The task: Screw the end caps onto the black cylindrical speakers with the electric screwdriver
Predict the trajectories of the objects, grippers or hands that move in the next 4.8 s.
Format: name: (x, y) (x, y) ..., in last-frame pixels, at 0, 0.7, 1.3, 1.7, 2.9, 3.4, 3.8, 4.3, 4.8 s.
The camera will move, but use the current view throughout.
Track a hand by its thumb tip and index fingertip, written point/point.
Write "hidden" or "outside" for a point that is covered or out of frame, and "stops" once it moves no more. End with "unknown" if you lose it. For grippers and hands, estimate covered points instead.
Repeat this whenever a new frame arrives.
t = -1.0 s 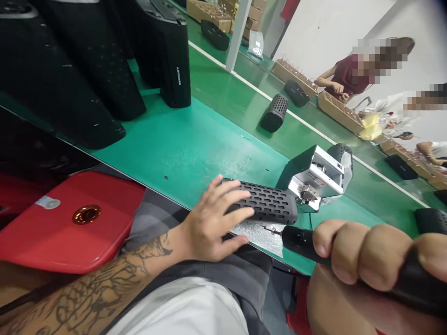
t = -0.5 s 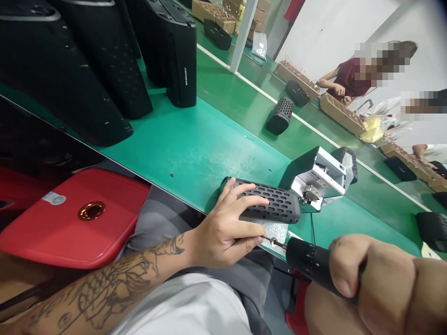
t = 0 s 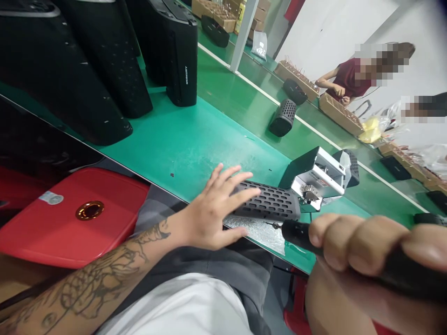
black electric screwdriver: hidden (344, 229) (419, 249) outside outside (429, 232) (446, 244) (391, 193) (428, 276)
black perforated speaker: (263, 202) (254, 211) (238, 206) (238, 206) (254, 204) (262, 203) stops
black perforated speaker: (283, 117) (283, 117) (283, 117) (297, 120) (218, 133) stops
left hand: (245, 231)/(261, 197) (230, 220)/(243, 180) unknown

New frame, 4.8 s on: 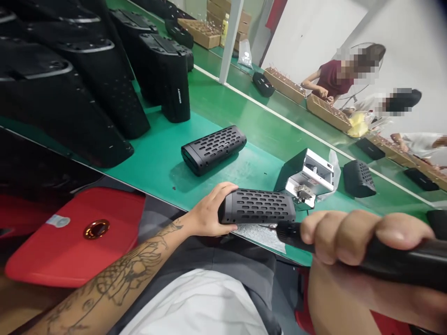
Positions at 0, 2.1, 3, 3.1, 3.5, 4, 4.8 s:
black electric screwdriver: (370, 251) (393, 228) (375, 188) (362, 182) (418, 227) (388, 245) (378, 224)
black perforated speaker: (257, 207) (275, 117) (294, 130) stops
black perforated speaker: (214, 149) (214, 149) (259, 203) (263, 213) stops
left hand: (234, 226)/(238, 187) (279, 127)/(271, 118) (238, 216)/(263, 185) (245, 228)/(271, 198) (235, 227)/(255, 193) stops
right hand: outside/(392, 243) outside/(411, 212) (386, 192)/(351, 177) (371, 183)/(341, 176) outside/(396, 208) outside/(359, 233) (438, 237)/(386, 210)

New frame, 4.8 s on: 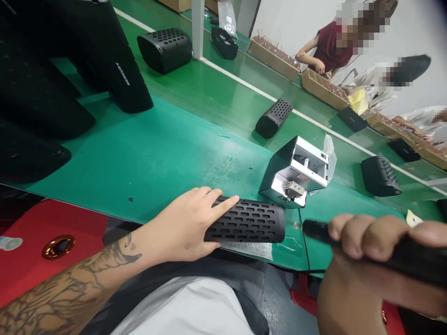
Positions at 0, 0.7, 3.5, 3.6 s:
black electric screwdriver: (388, 253) (373, 300) hidden hidden
left hand: (214, 239)/(235, 200) (211, 238)/(213, 188) (219, 245)/(218, 198) (219, 244)/(218, 197)
right hand: outside/(399, 232) outside/(428, 300) unknown

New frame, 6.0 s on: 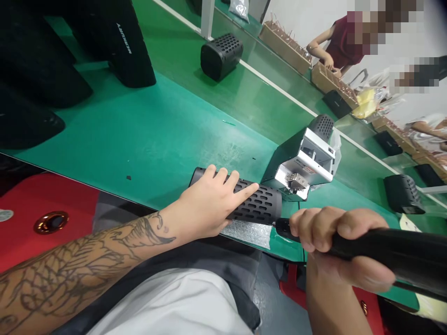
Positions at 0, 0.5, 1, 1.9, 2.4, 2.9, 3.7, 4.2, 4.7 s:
black electric screwdriver: (370, 247) (370, 254) (413, 245) outside hidden hidden hidden (385, 185) (343, 296)
black perforated speaker: (237, 196) (238, 195) (237, 199) (235, 205) (233, 206) (232, 207) (231, 206) (237, 210) (235, 209)
left hand: (228, 215)/(253, 185) (229, 214)/(254, 185) (230, 216)/(253, 186) (214, 227)/(223, 196) (231, 249)/(241, 247) (207, 223)/(218, 170) (207, 225)/(215, 185) (212, 230)/(215, 192) (217, 236)/(215, 191)
right hand: (379, 277)/(345, 237) (391, 298)/(342, 242) outside/(392, 221) unknown

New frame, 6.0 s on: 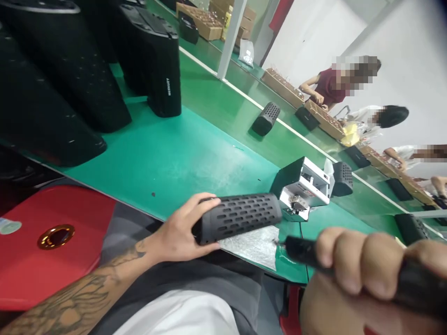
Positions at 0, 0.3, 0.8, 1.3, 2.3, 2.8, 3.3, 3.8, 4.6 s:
black electric screwdriver: (374, 270) (377, 203) (375, 220) (372, 237) (426, 315) (370, 303) (384, 271) (385, 214) (383, 213)
black perforated speaker: (237, 217) (218, 131) (237, 109) (260, 118) stops
black perforated speaker: (265, 119) (265, 119) (265, 119) (300, 107) (255, 234) (252, 234) (251, 232) (252, 231) (250, 226)
left hand: (217, 236)/(218, 197) (221, 144)/(206, 117) (254, 116)/(246, 95) (271, 125)/(262, 118) (214, 239)/(248, 221) (215, 244)/(244, 213) (217, 243)/(243, 210) (221, 253)/(227, 206) (201, 205)/(204, 212)
right hand: (414, 306)/(392, 258) (358, 192)/(348, 193) unknown

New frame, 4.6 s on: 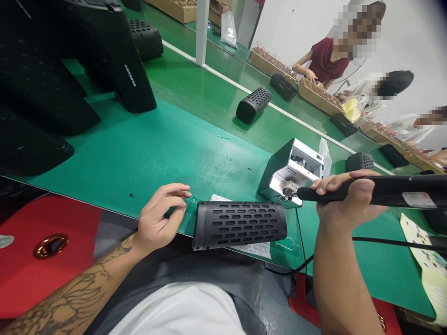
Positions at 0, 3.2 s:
black electric screwdriver: (377, 191) (311, 215)
clear plastic bag of screws: (325, 156) (328, 168)
left hand: (181, 203)/(185, 210) (382, 165)/(369, 161)
right hand: (364, 180)/(352, 178) (338, 188)/(341, 190)

